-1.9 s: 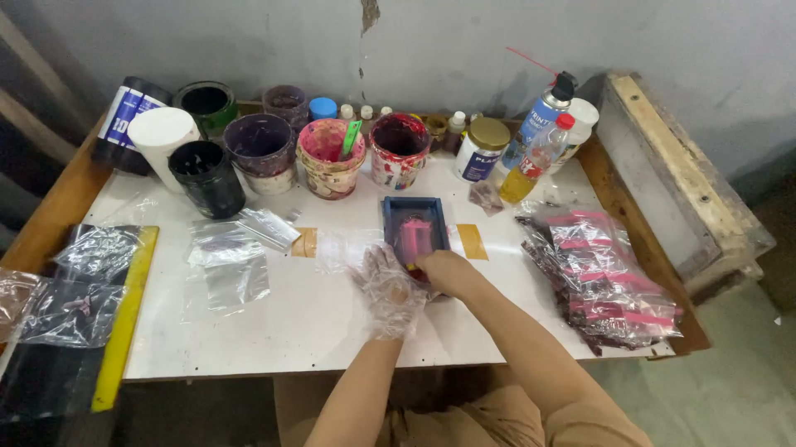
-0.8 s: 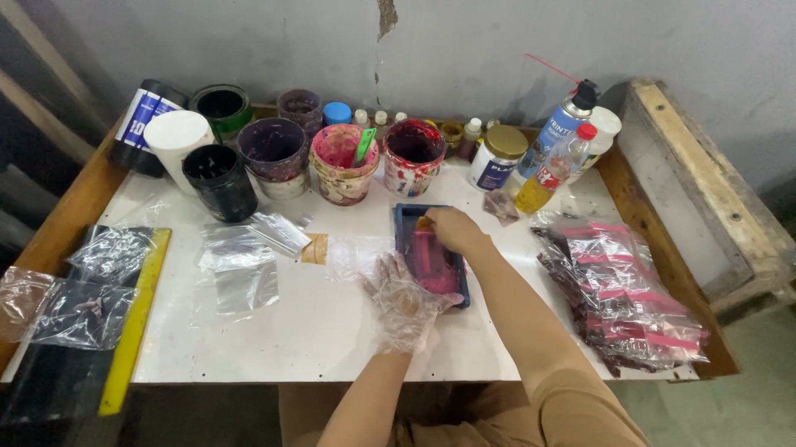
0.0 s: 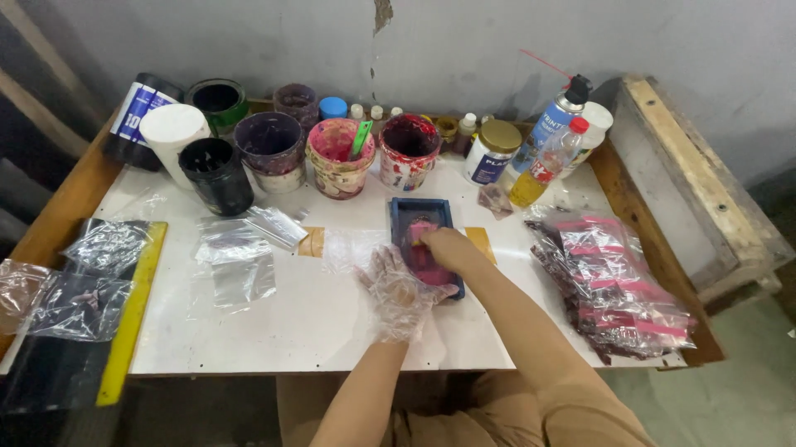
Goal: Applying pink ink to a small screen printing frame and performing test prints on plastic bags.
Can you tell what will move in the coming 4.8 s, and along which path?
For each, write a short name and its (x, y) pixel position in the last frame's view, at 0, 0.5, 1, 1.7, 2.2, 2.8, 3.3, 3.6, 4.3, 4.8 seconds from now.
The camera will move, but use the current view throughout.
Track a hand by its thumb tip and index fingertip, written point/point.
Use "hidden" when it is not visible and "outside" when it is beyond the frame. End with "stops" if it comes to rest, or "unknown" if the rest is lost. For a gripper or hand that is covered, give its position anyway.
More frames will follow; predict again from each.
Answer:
small blue screen printing frame: (425, 246) (425, 246) (425, 246) (425, 246) (428, 245) (428, 244) (429, 243) (466, 223) (422, 240) (386, 242)
small yellow squeegee: (418, 241) (428, 260) (440, 285) (447, 287) (446, 287) (445, 286) (449, 288) (490, 267) (443, 290) (402, 289)
left hand: (455, 285)/(394, 244) (422, 274)/(398, 244) (401, 259)/(370, 242) (347, 253)/(339, 254) (348, 257)/(338, 264) (348, 258)/(347, 248) (351, 259)/(349, 249) (350, 258)/(347, 248) (342, 257)/(339, 254) (360, 261)/(349, 267)
right hand: (432, 245)/(427, 249) (440, 264)/(434, 262) (455, 294)/(447, 281) (463, 270)/(470, 268) (452, 271)/(463, 267) (455, 270)/(460, 266) (457, 271)/(462, 267) (486, 259)/(482, 260) (449, 273)/(454, 269) (413, 273)/(417, 265)

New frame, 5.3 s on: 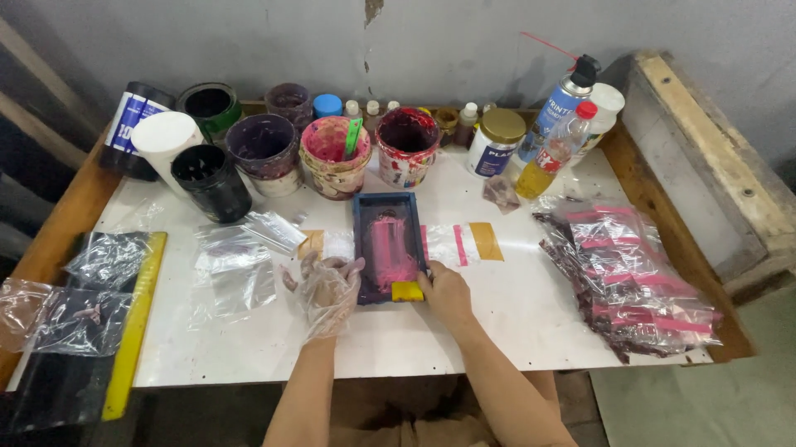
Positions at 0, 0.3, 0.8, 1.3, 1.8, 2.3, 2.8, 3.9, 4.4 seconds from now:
small yellow squeegee: (407, 291) (405, 291) (400, 292) (400, 293) (403, 293) (405, 275) (400, 264) (387, 224) (388, 238)
left hand: (353, 272)/(351, 272) (355, 272)/(350, 273) (351, 272)/(350, 271) (348, 271)/(344, 274) (335, 262)/(330, 256) (392, 297)/(359, 246) (397, 294)/(357, 248) (392, 300)/(362, 246) (393, 296)/(363, 246)
right hand: (414, 276)/(422, 268) (413, 276)/(420, 269) (411, 278)/(417, 271) (409, 278)/(418, 271) (401, 312)/(406, 286) (415, 274)/(408, 268) (410, 266)/(406, 258) (399, 221)/(394, 216) (398, 245)/(393, 241)

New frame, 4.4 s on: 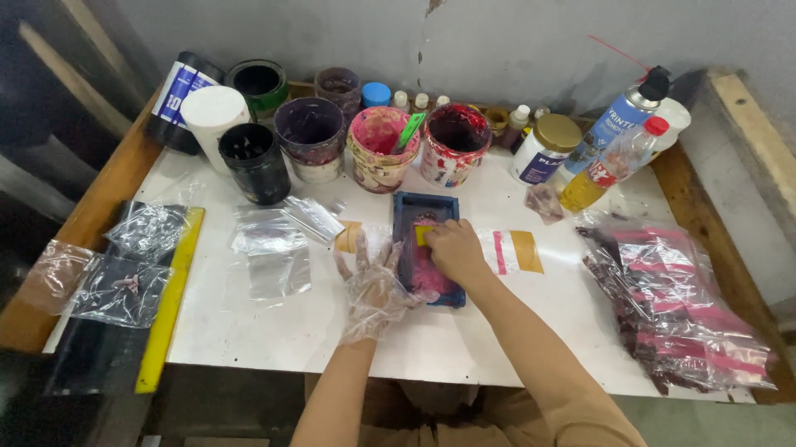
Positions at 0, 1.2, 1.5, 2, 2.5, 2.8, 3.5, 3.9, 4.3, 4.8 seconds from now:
small yellow squeegee: (423, 235) (418, 248) (418, 277) (431, 233) (426, 219) (421, 223) (420, 270) (436, 233) (422, 219) (418, 238)
right hand: (433, 244)/(428, 238) (427, 254)/(426, 254) (434, 288)/(428, 287) (439, 233)/(429, 223) (438, 223)/(427, 220) (434, 226)/(422, 228) (434, 274)/(423, 277) (445, 238)/(435, 228) (434, 220)/(422, 217) (423, 244)/(422, 249)

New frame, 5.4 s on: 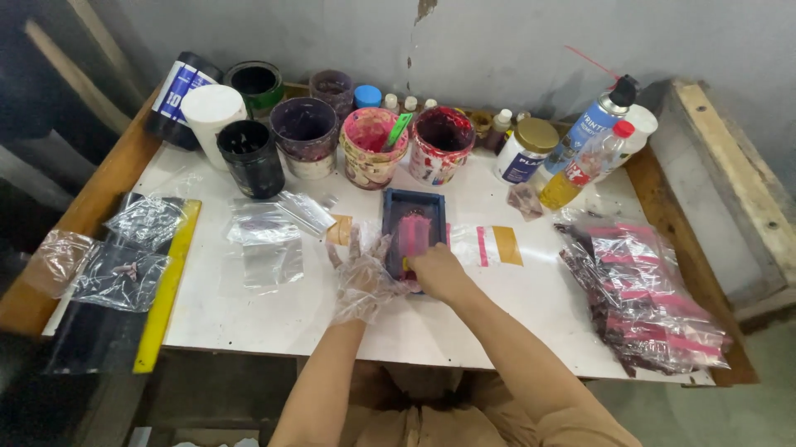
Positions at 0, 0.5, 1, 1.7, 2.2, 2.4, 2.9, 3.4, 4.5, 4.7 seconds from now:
small blue screen printing frame: (413, 241) (413, 241) (413, 241) (416, 241) (416, 239) (421, 232) (496, 234) (405, 241) (375, 238) (376, 238)
small yellow squeegee: (407, 264) (424, 276) (427, 281) (430, 281) (431, 282) (438, 277) (509, 280) (425, 287) (388, 280) (388, 281)
left hand: (413, 287)/(392, 236) (369, 246)/(351, 224) (358, 259)/(357, 242) (367, 256)/(375, 231) (364, 255)/(355, 230) (362, 247)/(347, 228) (365, 256)/(356, 232) (363, 256)/(357, 249) (356, 272)/(348, 267) (356, 269)/(347, 264)
right hand: (419, 272)/(415, 275) (442, 280)/(429, 275) (441, 284)/(443, 270) (439, 271)/(448, 266) (440, 271)/(445, 268) (445, 267)/(450, 264) (522, 269)/(526, 270) (435, 273)/(440, 269) (401, 269)/(407, 263) (398, 269)/(405, 264)

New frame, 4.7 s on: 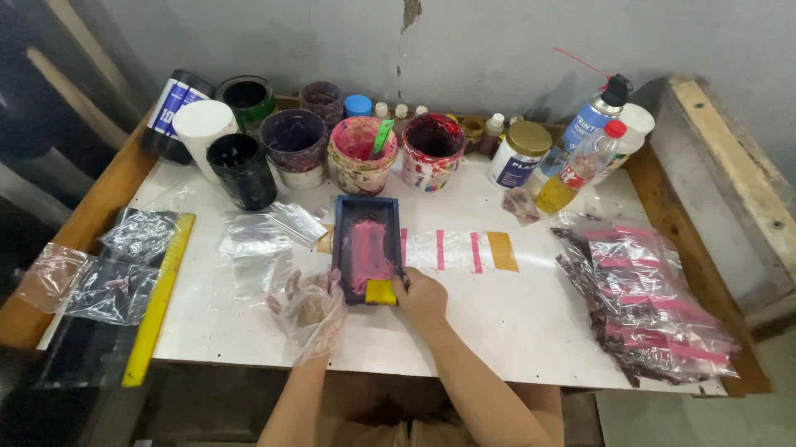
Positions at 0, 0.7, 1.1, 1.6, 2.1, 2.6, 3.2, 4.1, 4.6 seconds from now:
small blue screen printing frame: (367, 248) (369, 250) (367, 252) (360, 264) stops
small yellow squeegee: (381, 292) (380, 292) (380, 293) (380, 295) (377, 271) (376, 267) (369, 271) (371, 237) (368, 237)
left hand: (346, 281)/(338, 275) (341, 285)/(335, 279) (342, 285)/(333, 283) (354, 305)/(352, 282) (413, 341)/(401, 305) (420, 331)/(395, 293) (407, 325)/(394, 305) (342, 267)/(351, 228) (333, 263)/(349, 233)
right hand: (390, 279)/(397, 274) (391, 280)/(399, 274) (390, 281)/(398, 275) (379, 317)/(377, 289) (382, 267)/(387, 270) (375, 266)/(389, 274) (375, 263)/(379, 261) (381, 235)/(377, 231) (379, 238)/(370, 235)

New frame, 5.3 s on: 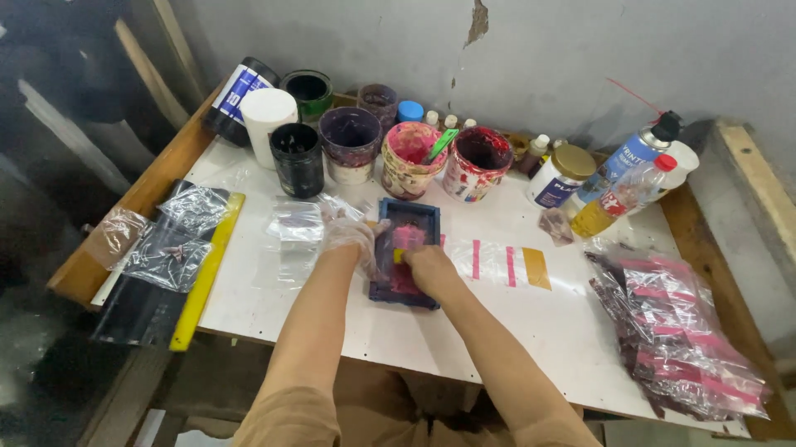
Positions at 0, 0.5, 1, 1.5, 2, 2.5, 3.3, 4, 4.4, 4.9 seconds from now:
small yellow squeegee: (399, 256) (408, 255) (407, 228) (404, 237) (397, 275) (410, 224) (401, 253) (405, 288) (413, 292) (413, 292)
left hand: (376, 236)/(395, 222) (407, 237)/(387, 221) (393, 252)/(393, 217) (384, 257)/(391, 221) (407, 230)/(387, 220) (397, 245)/(389, 222) (388, 240)/(393, 222) (388, 272)/(390, 222) (386, 265)/(374, 229) (382, 242)/(362, 244)
right hand: (413, 260)/(406, 263) (420, 256)/(410, 253) (416, 227)/(409, 227) (414, 236)/(407, 240) (413, 281)/(405, 285) (420, 226)/(413, 221) (413, 254)/(406, 260) (417, 296)/(412, 287) (431, 293)/(435, 280) (443, 283)/(456, 267)

